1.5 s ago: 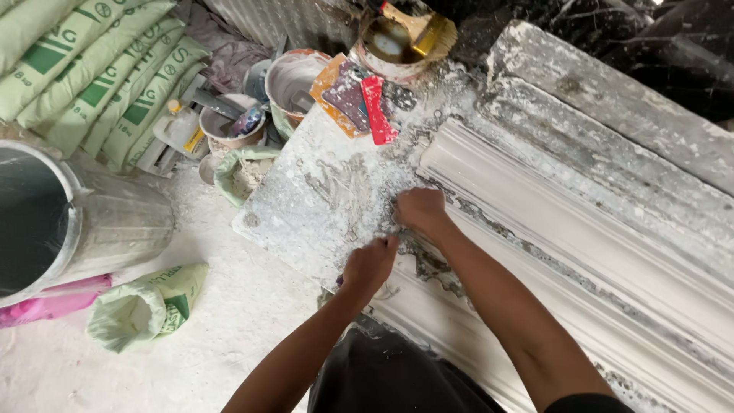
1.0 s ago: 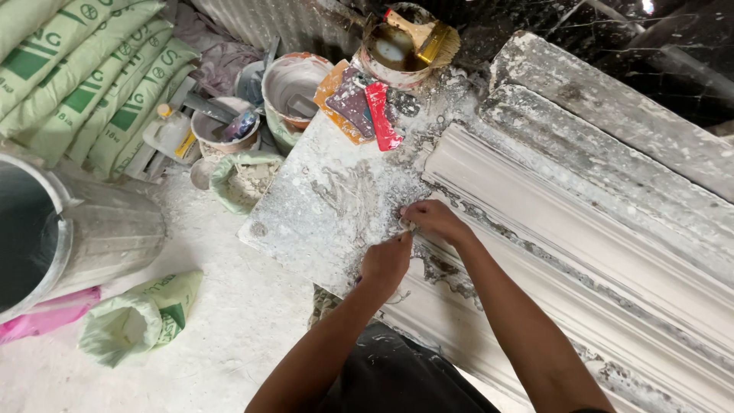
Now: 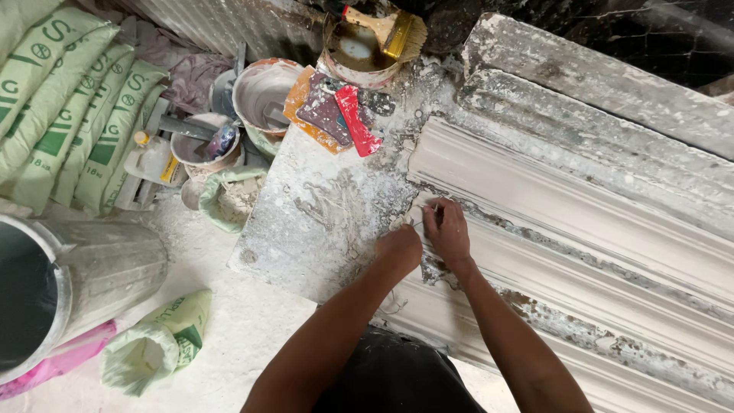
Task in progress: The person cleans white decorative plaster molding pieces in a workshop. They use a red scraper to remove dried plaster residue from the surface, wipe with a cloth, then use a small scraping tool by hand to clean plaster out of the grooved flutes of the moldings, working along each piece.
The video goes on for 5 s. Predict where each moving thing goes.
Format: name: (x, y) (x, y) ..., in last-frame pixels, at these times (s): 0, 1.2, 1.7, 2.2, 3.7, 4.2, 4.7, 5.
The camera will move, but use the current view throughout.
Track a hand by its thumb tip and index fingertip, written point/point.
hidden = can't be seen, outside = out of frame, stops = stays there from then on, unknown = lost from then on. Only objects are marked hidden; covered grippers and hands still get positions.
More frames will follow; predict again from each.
small putty knife with purple handle: (411, 225) (397, 220) (407, 221) (409, 216) (404, 218) (373, 230) (419, 272) (439, 303)
left hand: (410, 241)/(404, 240) (386, 227)/(387, 220) (398, 244)/(397, 240) (402, 229)/(400, 222) (391, 227)/(391, 217) (373, 240)/(365, 235) (416, 270)/(425, 279) (409, 318)/(405, 286)
right hand: (425, 210)/(432, 204) (422, 212)/(424, 208) (422, 213)/(422, 210) (425, 210)/(424, 206) (422, 219)/(425, 221) (425, 211)/(431, 206) (426, 310)/(429, 270) (452, 320)/(446, 299)

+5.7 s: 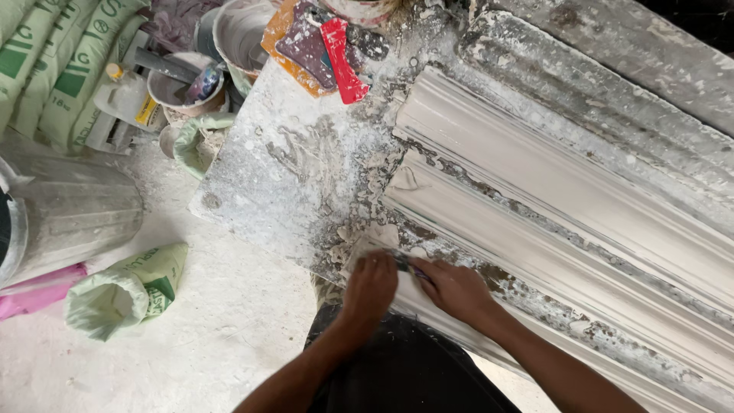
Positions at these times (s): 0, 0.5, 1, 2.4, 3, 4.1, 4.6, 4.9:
small putty knife with purple handle: (411, 267) (413, 265) (387, 250) (403, 254) (497, 298) (640, 372) (685, 398) (679, 394)
left hand: (385, 278)/(384, 258) (387, 272)/(387, 253) (387, 262)/(396, 271) (384, 239)/(401, 243) (478, 287)/(491, 285) (617, 353)/(637, 354) (660, 380)/(680, 381) (656, 377)/(679, 381)
right hand: (420, 279)/(412, 259) (415, 275)/(410, 258) (397, 254)/(384, 255) (441, 307)/(501, 345) (450, 325)/(486, 335) (606, 406)/(615, 403) outside outside

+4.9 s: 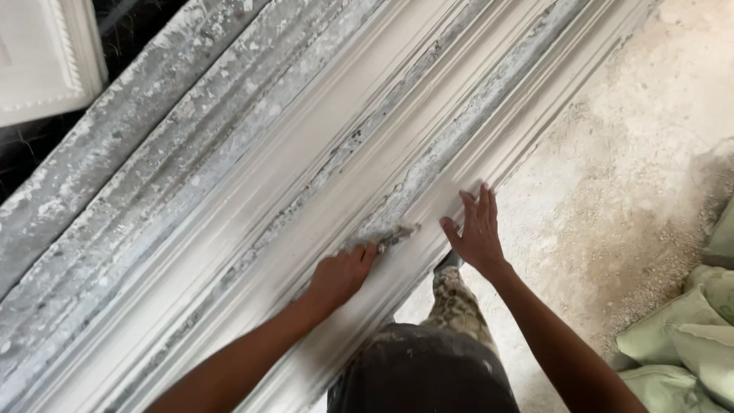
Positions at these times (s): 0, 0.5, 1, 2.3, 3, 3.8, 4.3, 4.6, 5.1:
small putty knife with purple handle: (383, 242) (414, 195) (454, 150) (594, 2) outside outside outside outside outside
left hand: (358, 264)/(368, 241) (388, 215)/(403, 192) (431, 166)/(439, 148) (573, 25)/(580, 7) outside outside outside outside outside
right hand: (440, 218)/(463, 186) (487, 170)/(520, 126) (521, 143)/(528, 126) outside outside outside outside outside outside

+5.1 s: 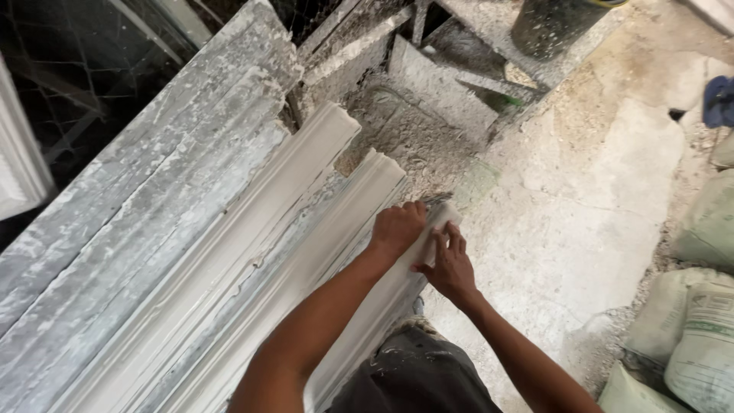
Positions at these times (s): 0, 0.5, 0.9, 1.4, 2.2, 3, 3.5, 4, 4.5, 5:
small putty knife with purple handle: (427, 204) (414, 209) (392, 259) (410, 262) (485, 226) (471, 220) (478, 208) (464, 209) (443, 203) (492, 207)
left hand: (411, 215)/(409, 213) (414, 218)/(406, 209) (384, 275)/(384, 269) (402, 291)/(408, 280) (409, 236)/(400, 223) stops
right hand: (410, 268)/(434, 225) (407, 264)/(434, 222) (412, 257)/(432, 223) (414, 277)/(406, 275) (501, 232)/(488, 223) (493, 224)/(482, 217) (484, 215)/(473, 206) (477, 216)/(469, 208) (463, 212)/(463, 210) (512, 214)/(498, 206)

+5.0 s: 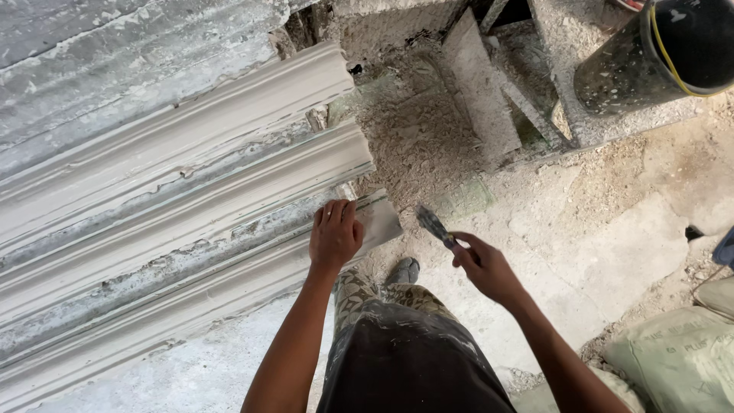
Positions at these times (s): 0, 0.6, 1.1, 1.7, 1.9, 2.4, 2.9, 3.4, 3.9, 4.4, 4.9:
small putty knife with purple handle: (444, 234) (404, 240) (404, 190) (399, 177) (399, 161) (389, 145) (435, 190) (447, 196) (253, 315) outside outside
left hand: (354, 220)/(353, 203) (353, 219)/(351, 203) (335, 194)/(311, 172) (339, 197)/(314, 174) (339, 198)/(314, 175) (340, 198)/(315, 174) (341, 196)/(316, 172) (346, 183)/(324, 163) (247, 327)/(264, 311) outside outside
right hand: (456, 250)/(450, 236) (406, 251)/(406, 239) (414, 201)/(413, 190) (406, 184)/(404, 172) (401, 173)/(401, 163) (394, 148)/(397, 142) (443, 201)/(440, 204) (451, 212)/(453, 207) (270, 316)/(272, 311) outside outside

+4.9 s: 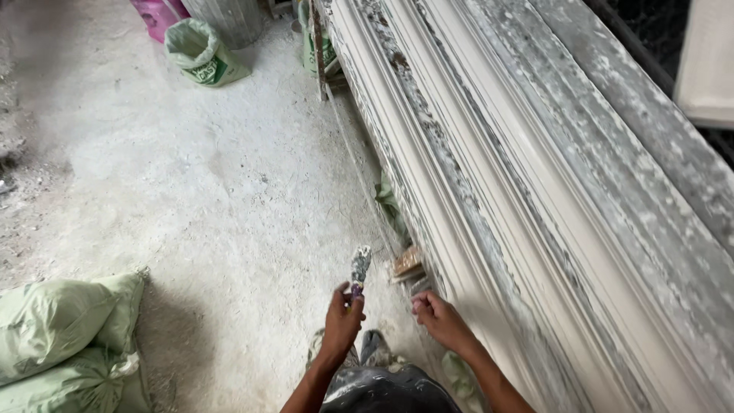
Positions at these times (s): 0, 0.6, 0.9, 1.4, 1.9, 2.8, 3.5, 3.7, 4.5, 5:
small putty knife with purple handle: (358, 279) (335, 128) (326, 75) (324, 15) outside outside outside outside outside (317, 38)
left hand: (358, 300)/(350, 286) (334, 140)/(329, 133) (324, 85)/(322, 80) (324, 25)/(325, 16) (341, 6)/outside outside outside outside outside (313, 35)/(306, 50)
right hand: (417, 308)/(414, 308) (384, 178)/(381, 181) (375, 133)/(372, 136) (359, 45)/(361, 37) (356, 50)/(364, 39) stops

